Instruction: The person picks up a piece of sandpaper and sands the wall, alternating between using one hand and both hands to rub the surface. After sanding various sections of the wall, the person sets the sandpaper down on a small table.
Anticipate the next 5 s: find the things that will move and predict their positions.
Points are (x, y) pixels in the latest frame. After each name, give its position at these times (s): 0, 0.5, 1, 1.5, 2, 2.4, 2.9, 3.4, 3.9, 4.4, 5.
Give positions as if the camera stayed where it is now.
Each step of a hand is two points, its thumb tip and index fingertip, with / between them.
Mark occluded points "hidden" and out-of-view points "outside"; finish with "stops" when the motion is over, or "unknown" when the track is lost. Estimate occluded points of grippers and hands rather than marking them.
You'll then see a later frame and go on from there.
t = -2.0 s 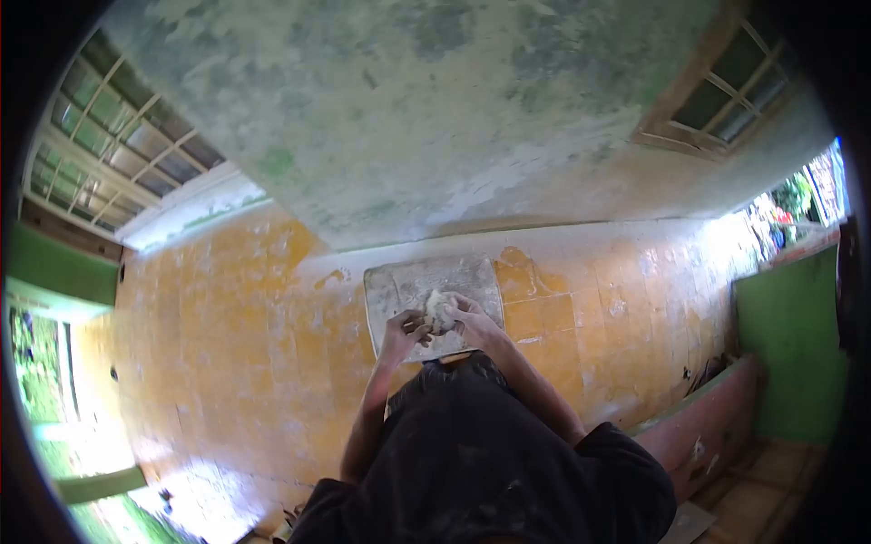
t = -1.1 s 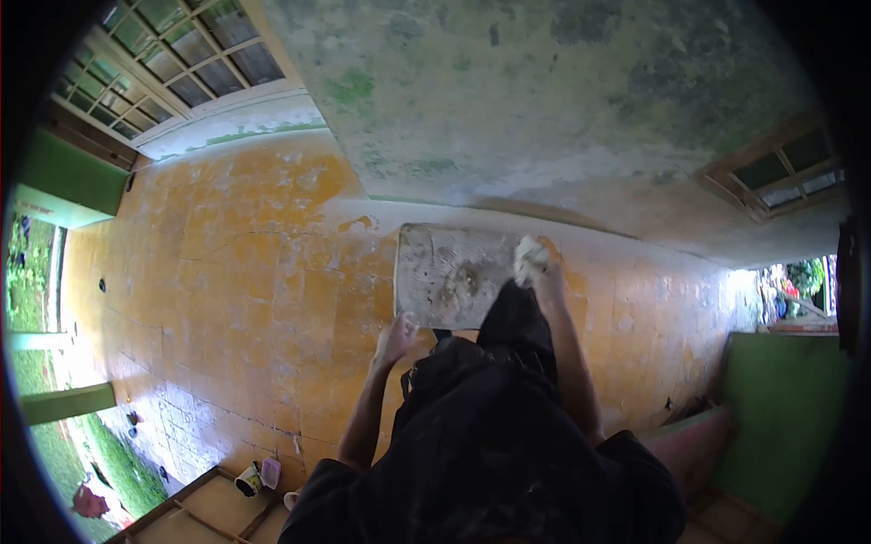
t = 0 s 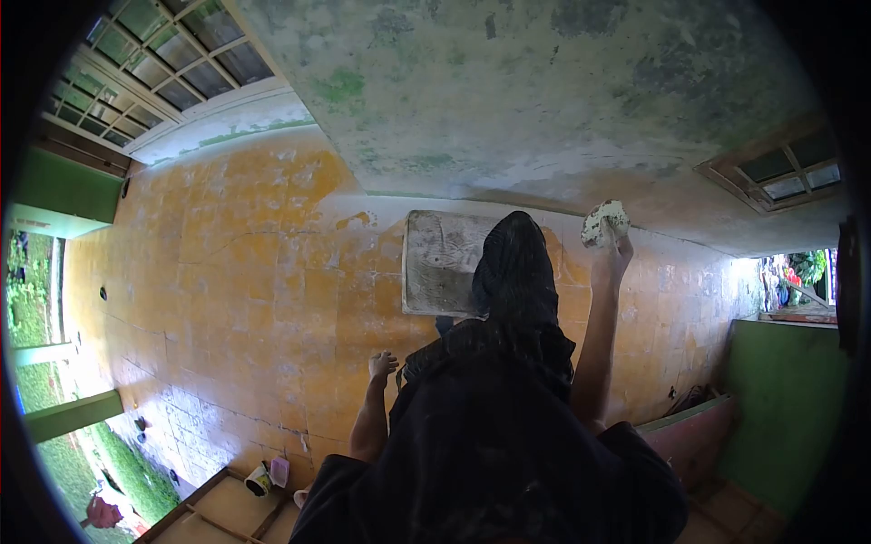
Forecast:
worn whitish sandpaper: (604, 223) (625, 215) (651, 5) hidden outside hidden hidden hidden hidden hidden hidden
left hand: (387, 349)/(392, 351) (369, 265)/(373, 265) outside unknown
right hand: (604, 221)/(604, 211) (624, 213)/(626, 203) (644, 4)/outside unknown

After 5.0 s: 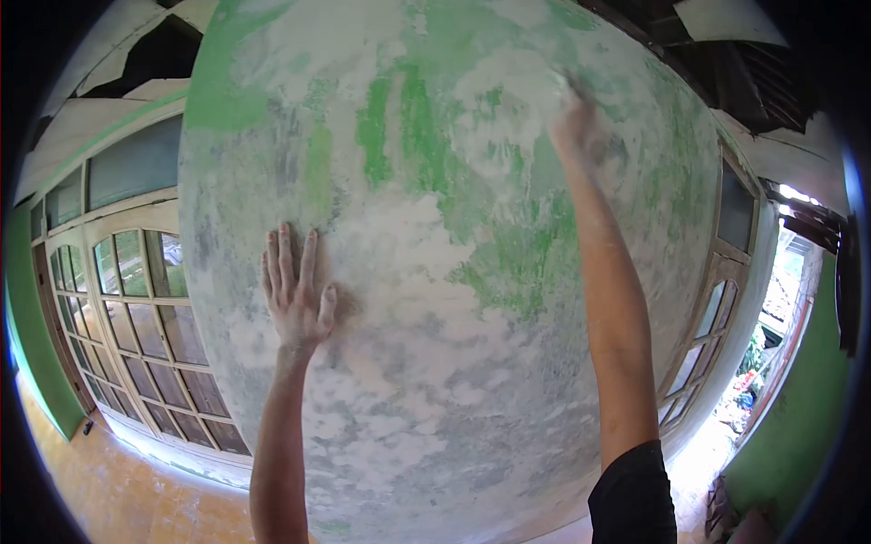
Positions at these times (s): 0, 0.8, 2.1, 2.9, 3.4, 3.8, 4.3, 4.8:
worn whitish sandpaper: (563, 90) (291, 84) (364, 458) (261, 190) (273, 38) (347, 18) hidden hidden
left hand: (333, 280)/(310, 231) (327, 301)/(302, 252) (354, 460)/(360, 446) (279, 206)/(257, 176) (289, 43)/(268, 25) (336, 29)/(343, 5) (415, 29)/(417, 2) unknown
right hand: (554, 94)/(552, 72) (301, 92)/(268, 89) (365, 447)/(360, 445) (492, 331)/(514, 303) (493, 337)/(516, 307) stops

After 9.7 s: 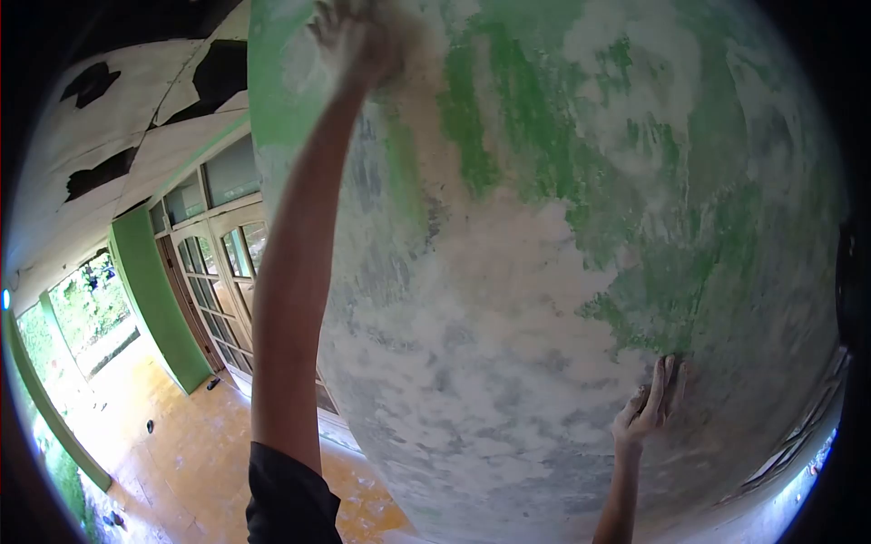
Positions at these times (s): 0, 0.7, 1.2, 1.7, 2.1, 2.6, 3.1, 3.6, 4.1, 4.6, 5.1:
worn whitish sandpaper: hidden outside (392, 10) outside outside outside (347, 20) outside outside outside outside
left hand: (374, 5)/outside (399, 8)/outside (397, 17)/outside (435, 2)/outside outside outside (364, 34)/(357, 2) (386, 4)/outside outside outside outside
right hand: (642, 388)/(662, 360) (643, 390)/(663, 361) (645, 389)/(664, 361) (646, 391)/(663, 362) (644, 390)/(665, 361) (646, 389)/(664, 363) (644, 389)/(664, 362) (613, 368)/(652, 332) (600, 365)/(649, 331) stops

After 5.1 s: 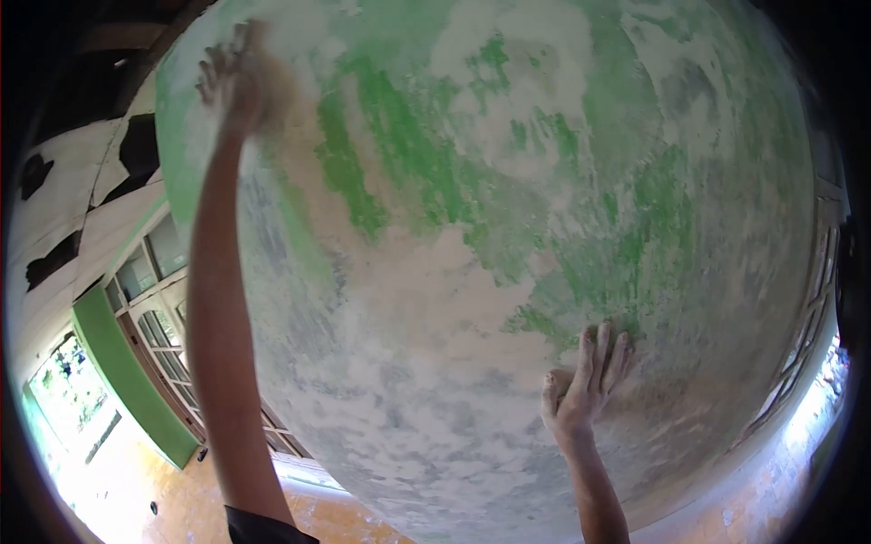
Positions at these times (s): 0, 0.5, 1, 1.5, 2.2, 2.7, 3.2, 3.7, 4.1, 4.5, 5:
worn whitish sandpaper: (245, 39) (221, 54) (253, 30) (265, 30) hidden hidden hidden hidden outside (196, 70) (338, 24)
left hand: (252, 52)/(239, 28) (229, 61)/(216, 37) (260, 41)/(254, 12) (270, 40)/(259, 12) (279, 31)/(254, 7) unknown

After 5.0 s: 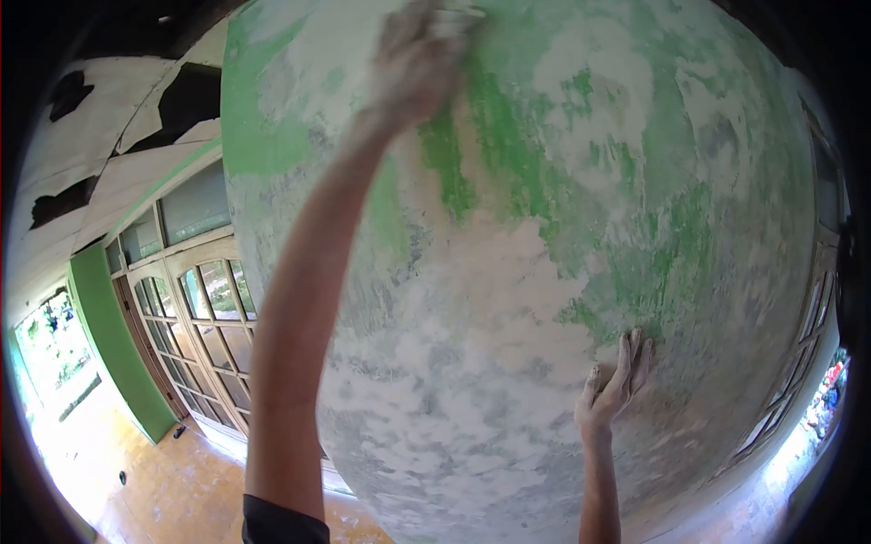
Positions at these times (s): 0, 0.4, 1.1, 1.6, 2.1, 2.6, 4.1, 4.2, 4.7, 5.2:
worn whitish sandpaper: (456, 20) (320, 85) (334, 47) (526, 59) (341, 93) (360, 87) (319, 11) (342, 9) (352, 11) outside
left hand: (451, 45)/(457, 11) (319, 115)/(314, 71) (348, 59)/(338, 29) (523, 72)/(524, 34) (357, 109)/(347, 70) (370, 105)/(355, 63) (340, 12)/outside (351, 11)/outside (372, 28)/outside (491, 16)/outside
right hand: (596, 366)/(626, 334) (593, 367)/(626, 334) (586, 409)/(612, 377) (584, 418)/(609, 388) (578, 330)/(604, 284) (518, 153)/(520, 99) (523, 157)/(533, 102) stops

